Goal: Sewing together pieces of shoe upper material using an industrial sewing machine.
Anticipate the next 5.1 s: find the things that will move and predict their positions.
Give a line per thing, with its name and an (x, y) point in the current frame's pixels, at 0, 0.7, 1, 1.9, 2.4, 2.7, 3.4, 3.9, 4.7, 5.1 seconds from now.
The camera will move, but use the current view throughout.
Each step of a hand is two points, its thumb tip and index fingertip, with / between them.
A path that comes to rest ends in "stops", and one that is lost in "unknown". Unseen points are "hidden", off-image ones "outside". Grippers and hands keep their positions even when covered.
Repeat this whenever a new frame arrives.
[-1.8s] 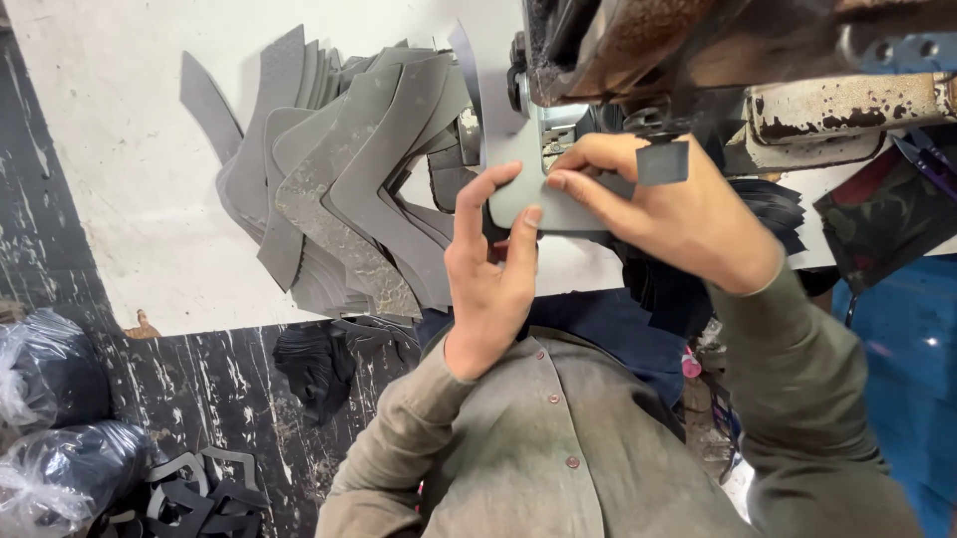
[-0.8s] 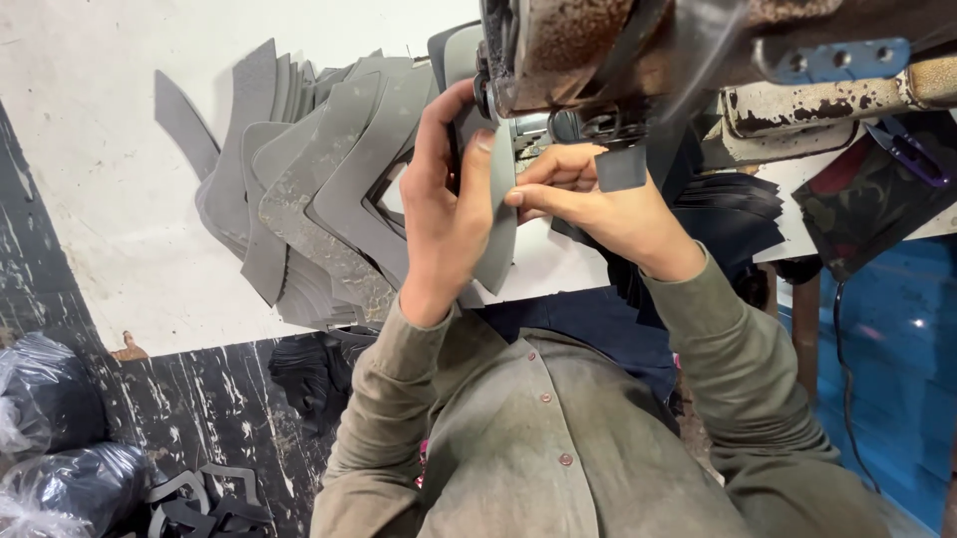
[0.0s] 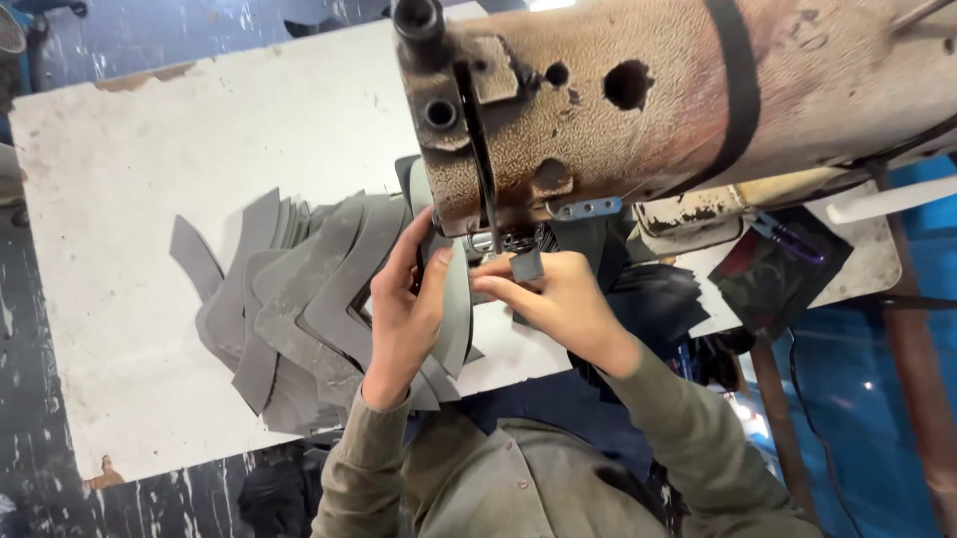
gray V-shaped shoe piece with black backing: (446, 257) (437, 249) (437, 219) (457, 196) (453, 188) (470, 186) (463, 160) (472, 132) (446, 146) (446, 146)
stained gray V-shaped shoe piece: (277, 326) (277, 326) (277, 326) (277, 326) (277, 326) (277, 326) (277, 326) (277, 326) (316, 253) (285, 298)
black V-shaped shoe piece: hidden hidden hidden hidden hidden hidden hidden (665, 258) (674, 219) (522, 262)
gray V-shaped shoe piece: (326, 317) (326, 317) (326, 317) (326, 317) (326, 317) (326, 317) (326, 317) (326, 317) (326, 317) (393, 235)
left hand: (445, 252)/(434, 209) (447, 261)/(437, 224) (448, 221)/(437, 180) (465, 196)/(453, 144) (444, 228)/(433, 190) (465, 226)/(458, 209) (485, 221)/(478, 177) (486, 180)/(480, 149) (353, 222)/(343, 188) (297, 290)/(298, 288)

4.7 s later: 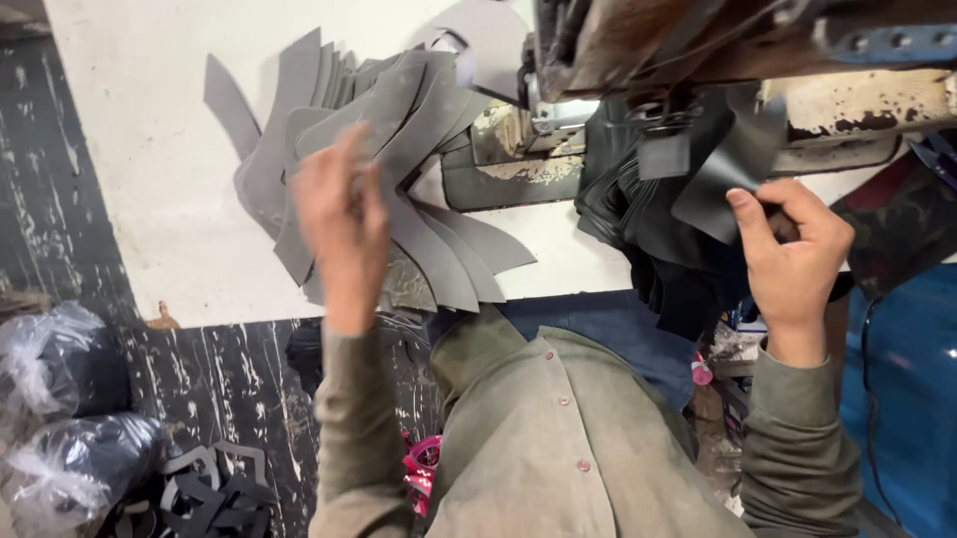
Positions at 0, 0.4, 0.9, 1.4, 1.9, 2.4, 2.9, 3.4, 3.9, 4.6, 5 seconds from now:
stained gray V-shaped shoe piece: (329, 187) (293, 234) (478, 269) (516, 314) (489, 277) (500, 264) (502, 268) (528, 250) (526, 198) (570, 150) (546, 177)
black V-shaped shoe piece: (725, 187) (554, 219) (496, 269) (498, 296) (482, 269) (467, 264) (478, 268) (501, 270) (497, 225) (549, 174) (531, 155)
gray V-shaped shoe piece: (392, 187) (414, 163) (425, 158) stops
left hand: (371, 165)/(363, 125) (307, 229)/(308, 228) (469, 257)/(479, 239) (509, 202)/(529, 157) (521, 165)/(529, 128) (527, 130)/(517, 105) (534, 148)/(523, 104) (539, 148)/(520, 100) (536, 220)/(508, 171) (528, 132)/(514, 83) (517, 144)/(501, 100)
right hand: (729, 192)/(745, 202) (566, 236)/(568, 229) (507, 278)/(496, 265) (541, 325)/(540, 316) (501, 296)/(503, 291) (515, 284)/(513, 277) (521, 282)/(527, 273) (541, 255)/(553, 249) (568, 199)/(572, 183) (611, 155)/(619, 132) (567, 200)/(558, 194)

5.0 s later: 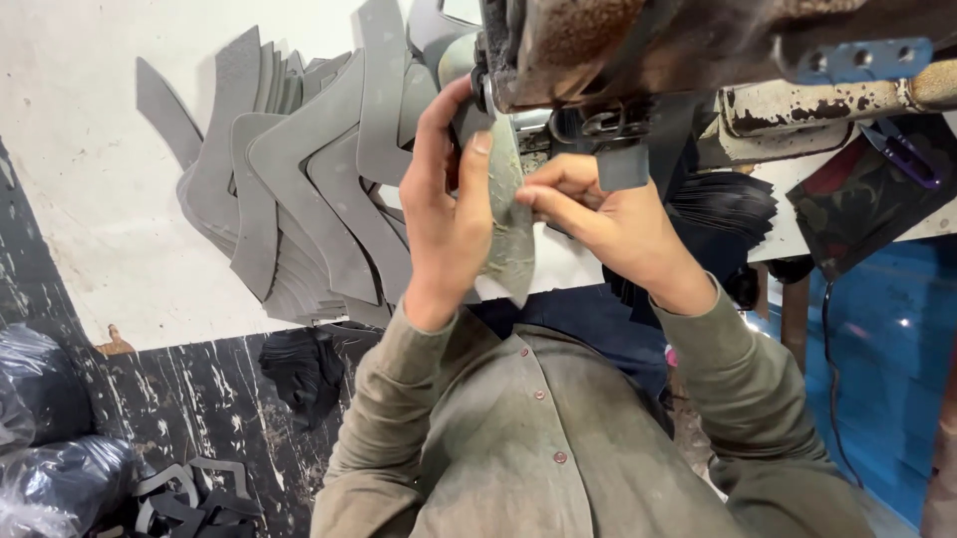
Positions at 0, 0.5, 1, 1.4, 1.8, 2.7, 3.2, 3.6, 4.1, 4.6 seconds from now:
stained gray V-shaped shoe piece: (502, 172) (484, 146) (477, 132) (465, 83) (450, 27) (459, 91) stops
black V-shaped shoe piece: (489, 149) (466, 126) (445, 104) hidden hidden hidden hidden hidden hidden hidden
gray V-shaped shoe piece: (378, 157) (378, 157) (378, 157) (378, 157) (378, 157) (424, 253) (498, 324) (506, 337) (497, 339) (481, 307)
black V-shaped shoe piece: hidden (668, 226) hidden hidden hidden (548, 203) (469, 304) (471, 315) (470, 332) (459, 315)
left hand: (477, 138)/(456, 93) (475, 161)/(459, 105) (480, 184)/(468, 125) (482, 115)/(466, 71) (458, 54)/(427, 10) (393, 238)/(401, 234) (448, 206)/(486, 178) (457, 196)/(489, 168) (449, 193)/(468, 155) (476, 195)/(468, 134)
right hand: (533, 193)/(523, 186) (517, 200)/(508, 199) (518, 178)/(507, 177) (518, 143)/(507, 138) (587, 164)/(574, 158) (555, 243)/(554, 236) (521, 322)/(519, 314) (528, 326)/(531, 328) (521, 333)/(522, 334) (501, 313)/(496, 304)

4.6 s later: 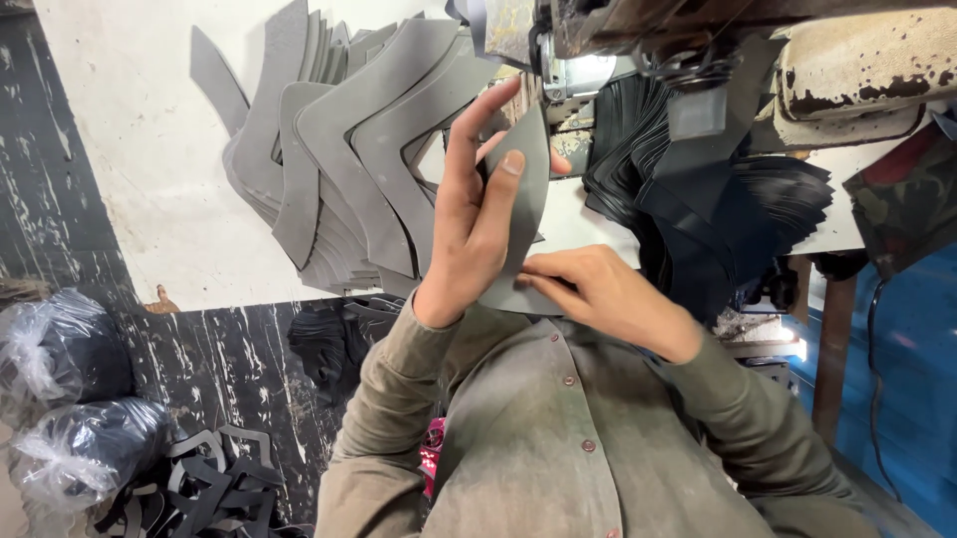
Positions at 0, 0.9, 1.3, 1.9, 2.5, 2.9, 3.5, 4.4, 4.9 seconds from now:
gray V-shaped shoe piece: (508, 276) (495, 250) (494, 244) (520, 219) (528, 125) (542, 113) (513, 113) (500, 18) (499, 6)
black V-shaped shoe piece: (488, 280) (469, 248) (468, 247) (512, 244) (499, 147) (496, 61) hidden hidden hidden
black V-shaped shoe piece: hidden hidden (702, 212) hidden hidden hidden hidden hidden (744, 171)
left hand: (512, 156)/(508, 91) (532, 117)/(514, 56) (530, 115)/(513, 62) (522, 105)/(501, 59) (543, 141)/(516, 91) (513, 75)/(501, 26) (514, 124)/(503, 66) (522, 48)/(514, 19) (350, 125)/(308, 99)
right hand: (528, 285)/(523, 276) (523, 244)/(516, 239) (523, 244)/(520, 239) (547, 206)/(543, 197) (612, 109)/(616, 95) (575, 146)/(571, 139) (543, 172)/(533, 174) (666, 133)/(655, 115) (730, 169)/(755, 157)

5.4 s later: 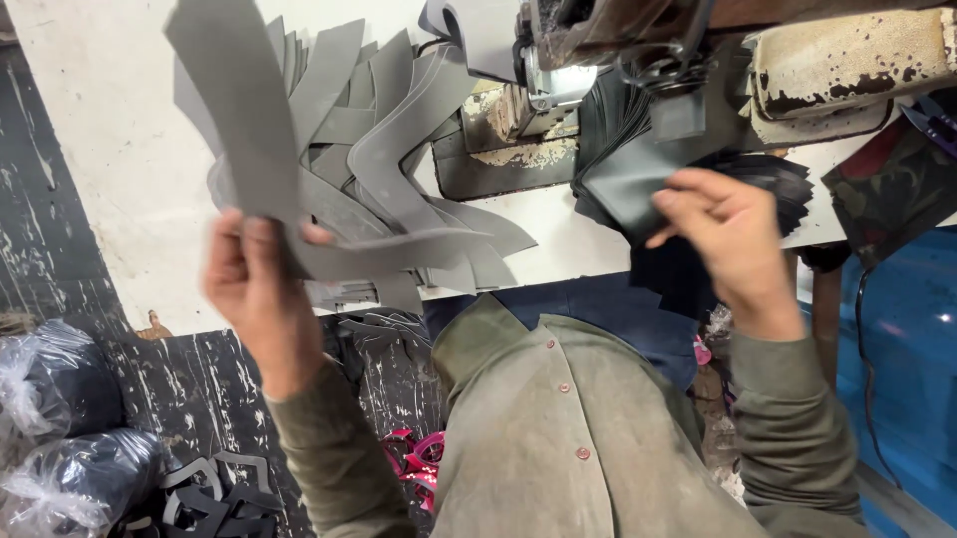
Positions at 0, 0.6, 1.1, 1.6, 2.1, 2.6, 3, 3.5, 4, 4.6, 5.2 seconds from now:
gray V-shaped shoe piece: (277, 232) (494, 272) (506, 306) (480, 274) (481, 262) (501, 243) (515, 185) (522, 128) (517, 145) (506, 154) (492, 93)
black V-shaped shoe piece: (636, 182) (493, 301) (484, 307) (461, 275) (454, 267) (479, 265) (488, 214) (514, 161) (481, 112) hidden hidden
left hand: (260, 219)/(271, 214) (474, 232)/(488, 221) (500, 184)/(517, 139) (515, 137)/(515, 98) (520, 142)/(499, 71) (517, 119)/(497, 77) (531, 212)/(499, 165) (511, 138)/(488, 94) (505, 120)/(488, 67) (499, 125)/(487, 72) (504, 135)/(493, 87)
right hand: (669, 200)/(663, 184) (517, 277)/(511, 266) (532, 315)/(532, 310) (494, 283)/(494, 277) (504, 266)/(499, 257) (532, 233)/(526, 229) (549, 167)/(553, 154) (594, 126)/(586, 97) (554, 157)/(540, 150) (539, 168)/(525, 169) (539, 139)/(528, 137)

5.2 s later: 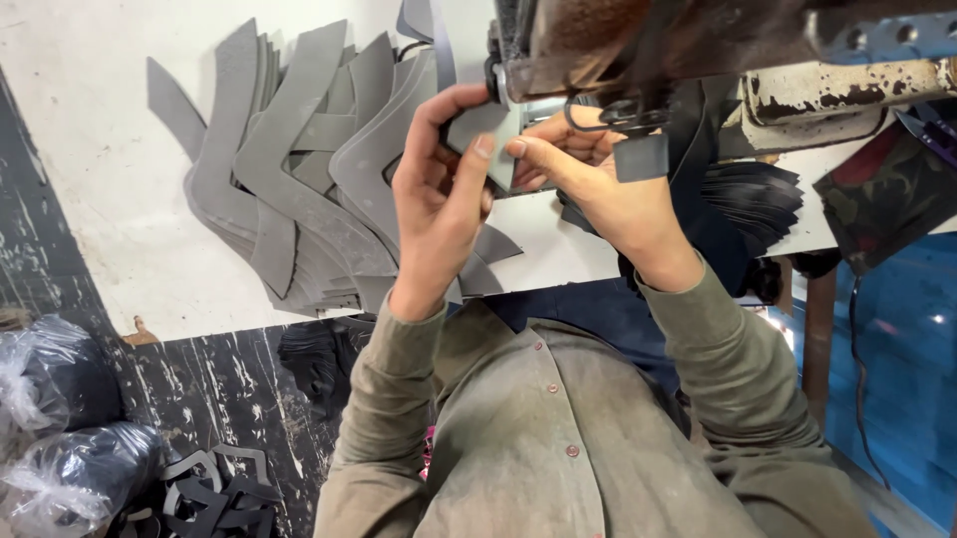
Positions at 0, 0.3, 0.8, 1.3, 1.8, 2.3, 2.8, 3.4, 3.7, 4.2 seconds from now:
gray V-shaped shoe piece: (481, 97) (470, 53) (459, 44) hidden hidden hidden hidden hidden hidden hidden
gray V-shaped shoe piece: (356, 167) (356, 167) (344, 172) (421, 237) (498, 318) (463, 291) (481, 270) (503, 197) (495, 146) (509, 141)
black V-shaped shoe piece: hidden hidden (695, 194) (524, 201) (485, 332) (446, 291) (458, 275) (480, 227) (467, 178) (474, 111)
left hand: (492, 143)/(480, 94) (491, 84)/(484, 60) (370, 175)/(330, 145) (408, 243)/(414, 235) (462, 190)/(493, 158) (490, 158)/(493, 117) (508, 146)/(483, 88) (524, 203)/(493, 149) (506, 165)/(477, 116) (488, 117)/(467, 65)
right hand: (528, 147)/(517, 144) (541, 138)/(528, 137) (692, 201)/(717, 200) (533, 239)/(528, 230) (527, 313)/(522, 302) (487, 290)/(487, 282) (512, 261)/(508, 253) (550, 175)/(548, 159) (564, 137)/(576, 114) (535, 183)/(527, 177)

